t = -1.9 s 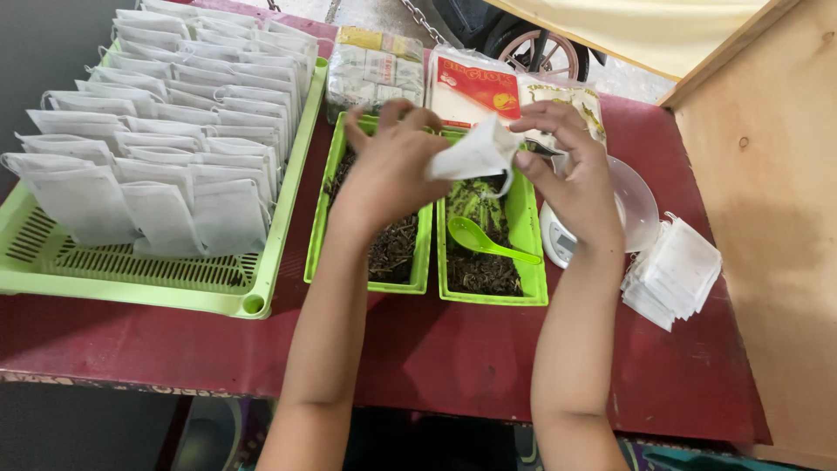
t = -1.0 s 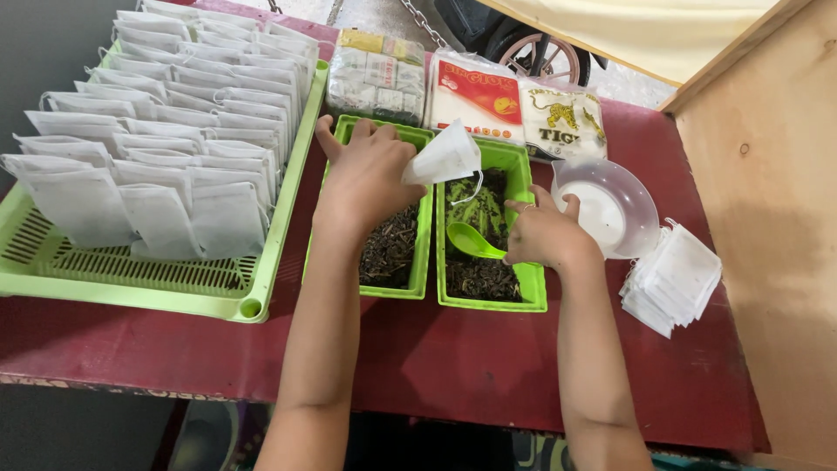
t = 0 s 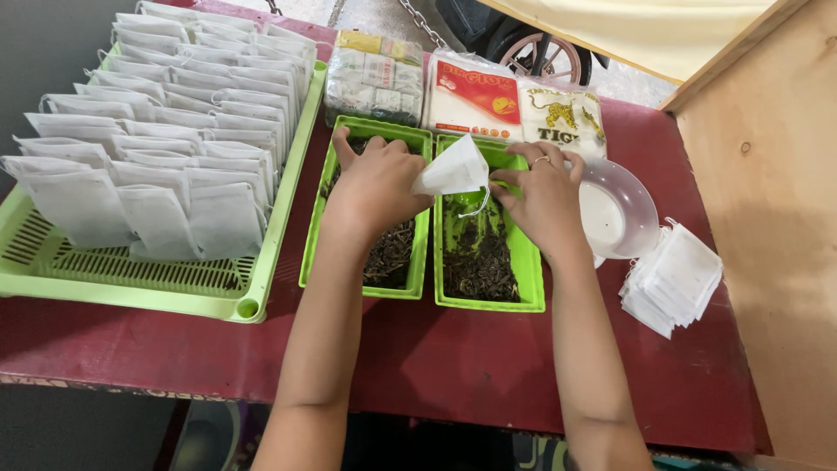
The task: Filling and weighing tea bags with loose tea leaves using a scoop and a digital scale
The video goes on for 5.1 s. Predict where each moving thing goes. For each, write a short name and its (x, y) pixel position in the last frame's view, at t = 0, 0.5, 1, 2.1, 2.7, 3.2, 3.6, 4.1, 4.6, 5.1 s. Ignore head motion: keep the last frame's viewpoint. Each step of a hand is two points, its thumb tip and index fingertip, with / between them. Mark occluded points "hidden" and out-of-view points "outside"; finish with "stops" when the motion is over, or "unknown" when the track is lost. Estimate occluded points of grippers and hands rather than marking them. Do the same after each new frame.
white drawstring tea bag: (452, 170) (443, 166) (443, 167) (451, 189) (443, 172) (449, 172) (453, 176) stops
bright green plastic scoop: (496, 191) (480, 234) (484, 230) (543, 173) (538, 151) (513, 202) (511, 224) (489, 237) (510, 225) (546, 192)
left hand: (434, 193)/(413, 182) (420, 192)/(407, 178) (417, 194)/(403, 181) (417, 206)/(409, 197) (421, 196)/(404, 195) (428, 198)/(410, 187) (434, 201)/(415, 189) (435, 204)/(415, 189) (438, 205)/(417, 192) (431, 202)/(416, 191)
right hand: (490, 186)/(495, 185) (490, 226)/(488, 228) (495, 199)/(500, 208) (598, 145)/(590, 157) (591, 146)/(583, 147) (516, 190)/(522, 187) (521, 207)/(530, 208) (493, 205)/(503, 206) (532, 189)/(533, 196) (583, 163)/(581, 176)

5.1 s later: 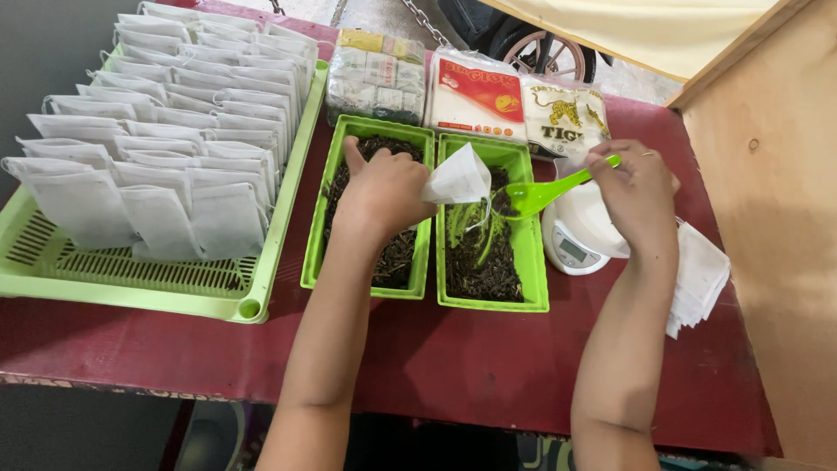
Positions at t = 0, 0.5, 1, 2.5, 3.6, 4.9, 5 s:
white drawstring tea bag: (458, 179) (463, 194) (458, 176) (451, 171) (457, 196) (448, 173) (449, 175)
bright green plastic scoop: (549, 191) (550, 180) (522, 152) (489, 233) (539, 171) (494, 234) (490, 238)
left hand: (433, 202)/(418, 191) (432, 208)/(423, 199) (448, 209)/(435, 189) (438, 202)/(420, 186) (424, 216)/(421, 207) (438, 202)/(416, 193) (441, 202)/(419, 193)
right hand: (587, 161)/(585, 174) (593, 151)/(594, 170) (567, 188)/(557, 162) (500, 206)/(507, 216) (589, 150)/(585, 161) (536, 216)/(547, 234) (538, 208)/(543, 215)

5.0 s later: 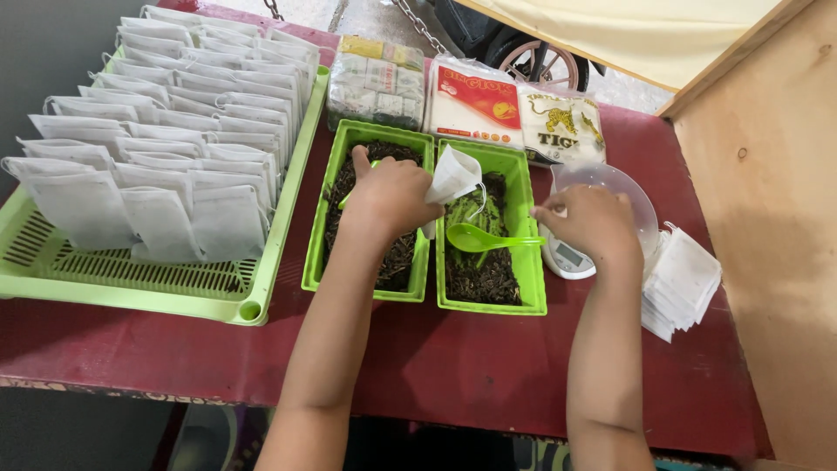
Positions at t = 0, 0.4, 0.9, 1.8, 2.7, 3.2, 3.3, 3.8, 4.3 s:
white drawstring tea bag: (450, 178) (476, 184) (491, 177) (505, 153) (505, 142) (515, 148) (515, 152) (511, 159) (516, 175)
left hand: (442, 204)/(419, 196) (468, 216)/(449, 206) (474, 228)/(450, 175) (469, 179)/(476, 158) (481, 192)/(473, 181) (487, 196)/(466, 189) (490, 196)/(474, 181) (490, 203)/(476, 184) (477, 214)/(468, 194)
right hand: (537, 211)/(541, 218) (480, 184)/(490, 180) (522, 170)/(520, 167) (542, 164)/(536, 152) (499, 188)/(495, 165) (500, 196)/(489, 178) (500, 199)/(493, 172) (505, 191)/(498, 168) (498, 188)/(506, 147)

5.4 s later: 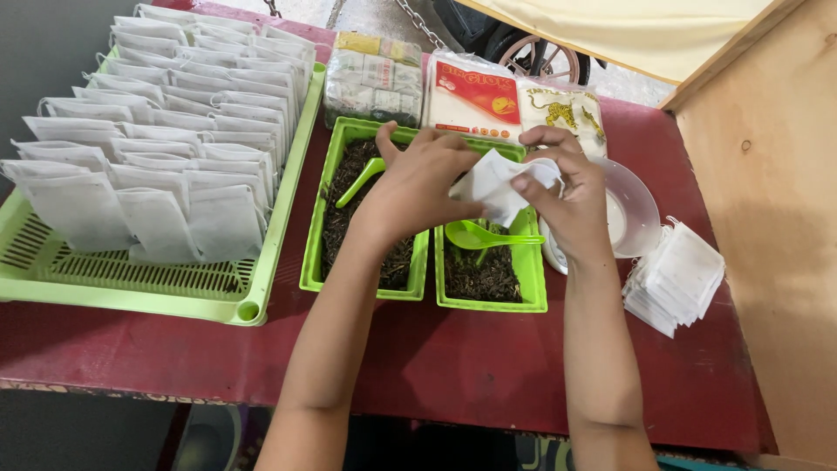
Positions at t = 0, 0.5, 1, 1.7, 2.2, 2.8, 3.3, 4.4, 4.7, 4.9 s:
white drawstring tea bag: (500, 184) (483, 180) (497, 184) (483, 201) (487, 195) (495, 190) (476, 174) (480, 177) stops
bright green plastic scoop: (489, 238) (489, 238) (489, 238) (489, 238) (489, 238) (489, 238) (489, 238) (484, 233) (489, 219) (499, 211)
left hand: (488, 211)/(473, 182) (483, 168)/(483, 157) (481, 182)/(475, 154) (478, 172)/(473, 167) (479, 165)/(469, 175) (492, 224)/(489, 179) (453, 208)/(431, 183) stops
right hand: (513, 175)/(520, 166) (550, 160)/(508, 149) (502, 180)/(515, 171) (502, 177)/(519, 173) (508, 170)/(512, 168) (529, 183)/(532, 176) (522, 221)/(523, 179) (500, 207)/(504, 201) (525, 192)/(529, 185) (506, 205)/(512, 195)

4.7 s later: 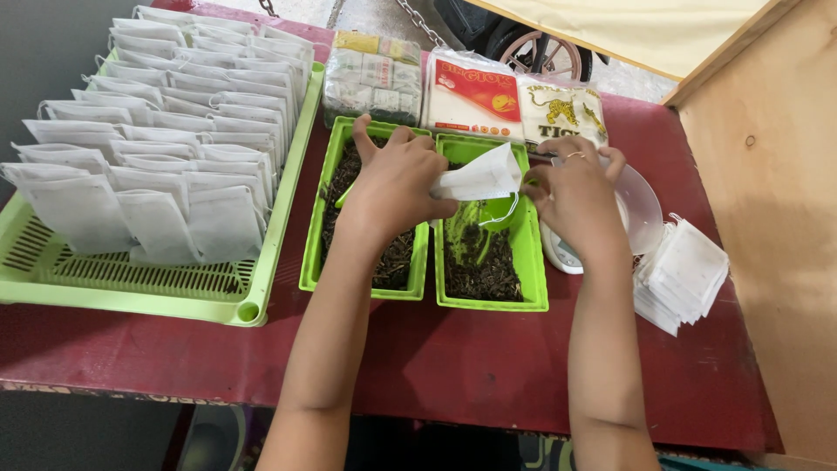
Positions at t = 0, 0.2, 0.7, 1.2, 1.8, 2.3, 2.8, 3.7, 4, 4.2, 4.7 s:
white drawstring tea bag: (479, 178) (479, 179) (480, 180) (478, 179) (463, 172) (451, 181) (460, 181) (456, 173) (456, 172) (455, 174) (484, 174)
bright green plastic scoop: (488, 218) (498, 210) (504, 241) (489, 231) (520, 194) (552, 165) (526, 157) (495, 206) (488, 223) (486, 244) (481, 254)
left hand: (453, 204)/(433, 185) (454, 203)/(432, 184) (455, 209)/(434, 186) (455, 207)/(432, 185) (446, 207)/(415, 186) (430, 209)/(405, 196) (448, 215)/(424, 202) (440, 207)/(419, 192) (438, 206)/(418, 193) (437, 206)/(418, 193) (474, 212)/(456, 190)
right hand: (524, 191)/(529, 184) (506, 204)/(512, 194) (500, 216)/(506, 207) (499, 200)/(505, 194) (542, 170)/(545, 172) (609, 141)/(605, 147) (562, 168)/(568, 157) (505, 186)/(511, 187) (504, 205)/(518, 202) (530, 216)/(540, 236) (485, 200)/(492, 181)

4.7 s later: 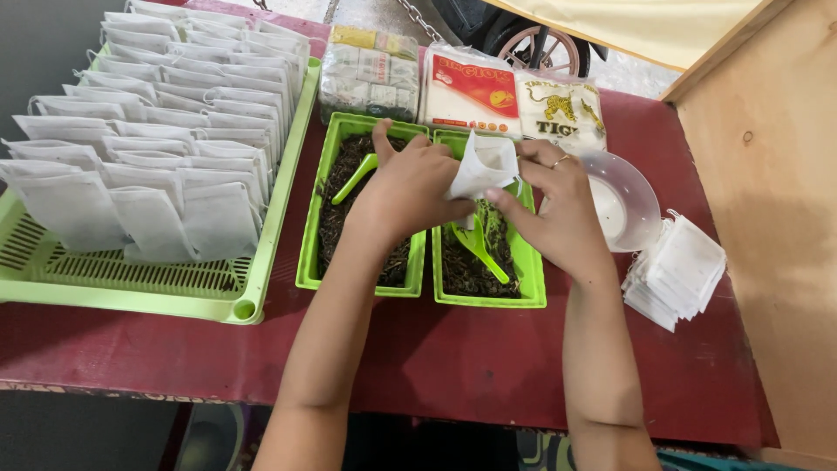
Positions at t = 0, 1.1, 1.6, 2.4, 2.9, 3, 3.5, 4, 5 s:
white drawstring tea bag: (481, 170) (507, 150) (514, 150) (513, 166) (502, 156) (504, 148) (498, 165) (493, 190) (478, 194)
left hand: (471, 208)/(453, 187) (484, 202)/(473, 175) (485, 191)/(465, 179) (493, 194)/(475, 191) (482, 169)/(472, 159) (488, 200)/(471, 170) (490, 184)/(476, 159) (493, 183)/(491, 157) (488, 178)/(486, 167)
right hand: (482, 196)/(490, 176) (506, 186)/(502, 156) (492, 197)/(486, 171) (500, 171)/(495, 158) (499, 169)/(492, 151) (503, 163)/(497, 146) (501, 173)/(500, 147) (503, 172)/(508, 161) (502, 169)/(508, 164)

